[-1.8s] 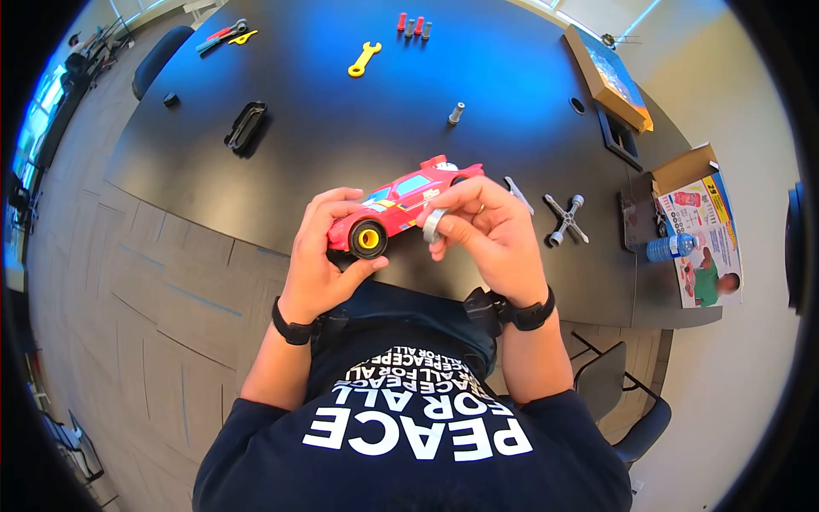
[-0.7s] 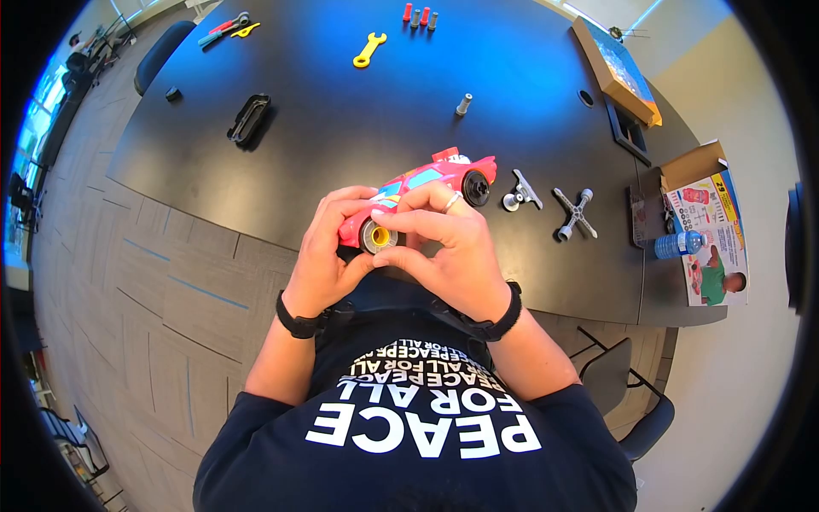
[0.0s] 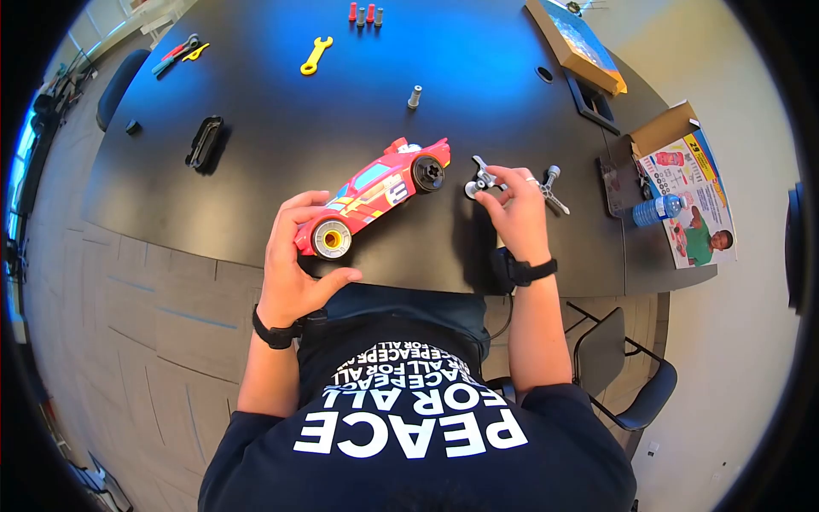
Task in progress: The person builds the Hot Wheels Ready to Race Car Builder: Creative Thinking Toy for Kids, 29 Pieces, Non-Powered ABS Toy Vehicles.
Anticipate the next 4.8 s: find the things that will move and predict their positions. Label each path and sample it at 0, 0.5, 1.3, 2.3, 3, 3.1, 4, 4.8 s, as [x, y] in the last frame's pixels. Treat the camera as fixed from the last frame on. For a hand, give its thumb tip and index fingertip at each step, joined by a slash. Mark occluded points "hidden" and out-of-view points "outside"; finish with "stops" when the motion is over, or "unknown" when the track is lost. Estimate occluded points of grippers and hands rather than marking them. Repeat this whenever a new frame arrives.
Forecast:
red toy race car with yellow underside: [374, 196] [321, 176] [345, 181] [357, 188] [354, 200] [354, 201] [360, 202] [361, 194]
silver wheel rim ring: [333, 238] [287, 221] [325, 230] [324, 233] [343, 246] [346, 247] [360, 253] [353, 255]
gray hex-head bolt: [415, 96] [415, 96] [337, 237] [326, 234] [351, 248] [352, 249] hidden [357, 257]
gray cross lug wrench: [548, 191] [548, 191] [548, 191] [544, 193] [398, 274] [370, 284] [357, 309] [552, 199]
left hand: [359, 264]/[326, 208] [301, 221]/[279, 198] [316, 231]/[302, 201] [324, 229]/[310, 203] [325, 244]/[315, 209] [325, 245]/[316, 209] [334, 247]/[327, 213] [329, 236]/[327, 214]
right hand: [479, 193]/[489, 166] [413, 140]/[410, 105] [346, 244]/[340, 219] [552, 199]/[556, 182] [458, 247]/[458, 236] [464, 251]/[457, 242] [441, 255]/[454, 231] [564, 196]/[560, 197]

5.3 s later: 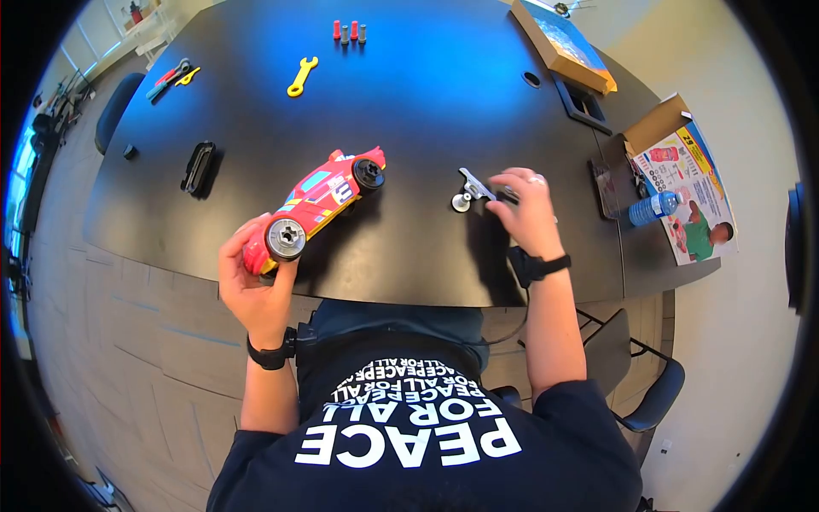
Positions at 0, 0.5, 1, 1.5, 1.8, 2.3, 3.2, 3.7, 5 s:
red toy race car with yellow underside: [316, 205] [270, 240] [397, 311] [387, 309] [372, 303] [383, 304] [383, 305] [385, 306] [380, 196]
silver wheel rim ring: [287, 237] [276, 199] [362, 233] [442, 263] [416, 250] hidden hidden hidden hidden
gray hex-head bolt: [287, 236] [282, 194] [368, 230] [447, 263] [421, 250] hidden hidden hidden hidden
gray T-shaped bumper plate: [476, 186] [507, 185] [393, 251] [385, 248] [362, 241] [374, 236] [376, 236] [377, 236] hidden
gray screw with wide round head: [461, 202] [461, 202] [461, 202] [461, 202] [461, 202] [420, 236] [387, 254] [387, 253] hidden
left hand: [296, 247]/[260, 221] [240, 236]/[181, 196] [407, 279]/[383, 209] [389, 272]/[384, 236] [369, 270]/[364, 235] [380, 261]/[375, 236] [389, 275]/[377, 233] [394, 282]/[379, 232] [382, 215]/[417, 184]
right hand: [495, 199]/[498, 179] [516, 166]/[507, 147] [402, 251]/[389, 221] [450, 181]/[455, 173] [464, 207]/[464, 184] [414, 246]/[410, 223] [405, 242]/[411, 237] [406, 259]/[409, 242] [490, 271]/[493, 252]

